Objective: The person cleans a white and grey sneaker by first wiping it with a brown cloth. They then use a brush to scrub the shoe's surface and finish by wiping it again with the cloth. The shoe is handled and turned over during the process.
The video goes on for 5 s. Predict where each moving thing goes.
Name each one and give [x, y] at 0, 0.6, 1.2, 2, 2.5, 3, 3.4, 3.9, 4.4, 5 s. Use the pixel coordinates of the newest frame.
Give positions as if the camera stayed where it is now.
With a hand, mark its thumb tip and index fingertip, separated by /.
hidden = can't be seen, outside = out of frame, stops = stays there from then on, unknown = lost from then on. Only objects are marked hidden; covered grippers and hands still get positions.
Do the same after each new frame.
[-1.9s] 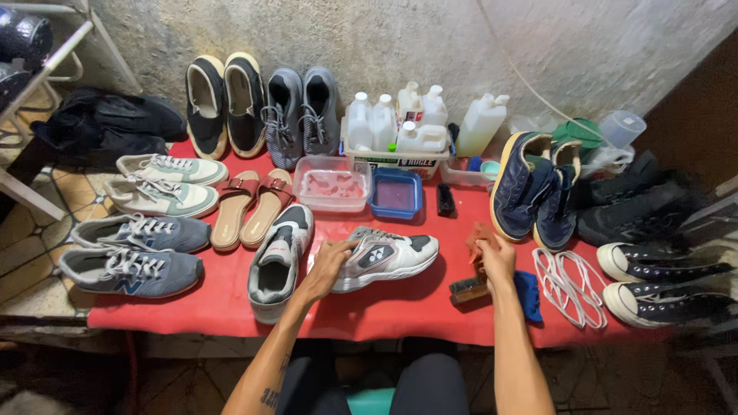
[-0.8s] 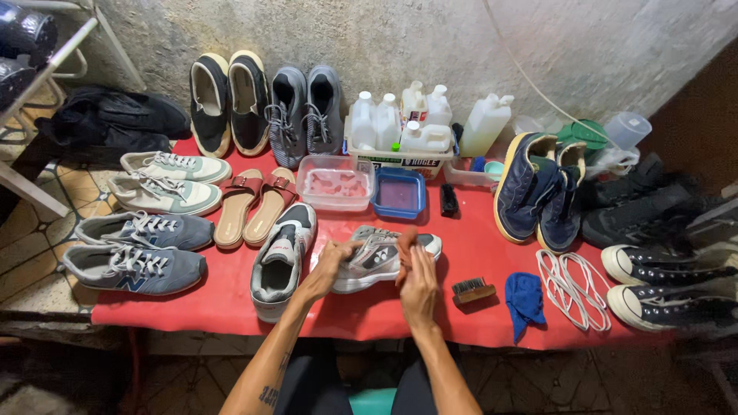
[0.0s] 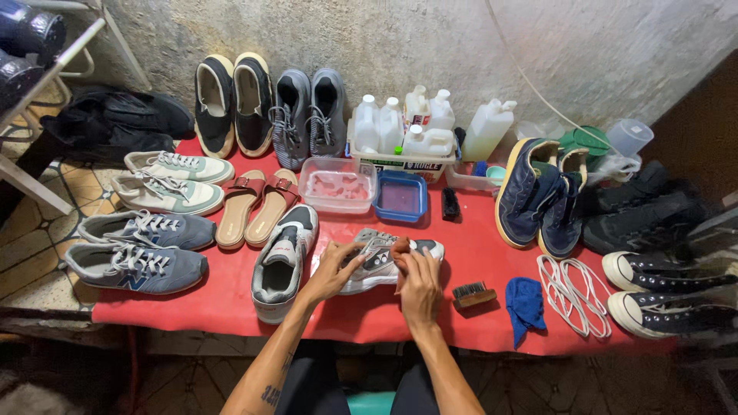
brown cloth: [400, 250] [396, 252] [392, 244] [368, 254] [350, 275] [435, 243] [410, 255] [397, 250] [377, 259] [379, 256]
left hand: [362, 259]/[366, 247] [362, 259]/[367, 247] [362, 257]/[367, 245] [348, 242]/[363, 240] [356, 250]/[363, 243] [361, 268]/[363, 245] [356, 254]/[366, 245] [351, 253]/[365, 247] [352, 249]/[365, 242] [352, 255]/[365, 256]
right hand: [402, 264]/[402, 256] [402, 264]/[398, 259] [393, 263]/[391, 249] [370, 276]/[363, 262] [354, 291]/[351, 287] [440, 265]/[435, 250] [386, 267]/[377, 253] [408, 271]/[398, 256] [376, 273]/[364, 269] [388, 270]/[373, 267]

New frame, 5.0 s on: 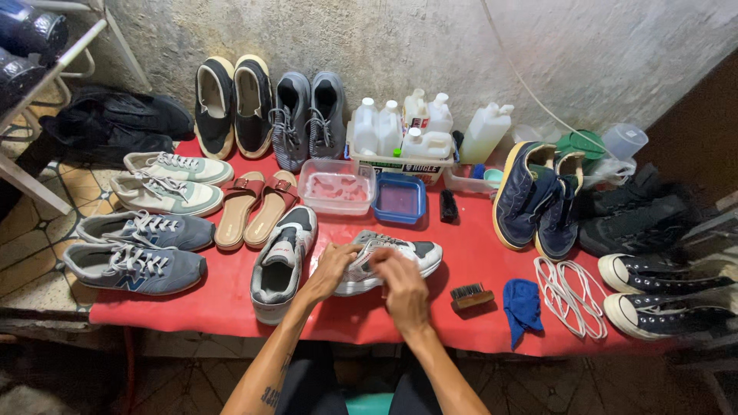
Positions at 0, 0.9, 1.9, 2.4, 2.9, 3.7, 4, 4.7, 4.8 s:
brown cloth: [379, 256] [387, 251] [377, 259] [390, 253] [380, 244] [390, 249] [359, 285] [424, 249] [399, 250]
left hand: [352, 255]/[365, 256] [362, 261]/[367, 249] [361, 261]/[366, 249] [360, 259]/[364, 246] [360, 258]/[365, 245] [358, 256]/[364, 246] [343, 241]/[365, 239] [359, 256]/[367, 250] [358, 256]/[368, 250]
right hand: [388, 270]/[374, 267] [392, 271]/[383, 260] [380, 276]/[372, 270] [397, 267]/[388, 269] [377, 269]/[374, 253] [391, 270]/[384, 256] [325, 302]/[321, 293] [426, 270]/[418, 257] [397, 272]/[387, 255]

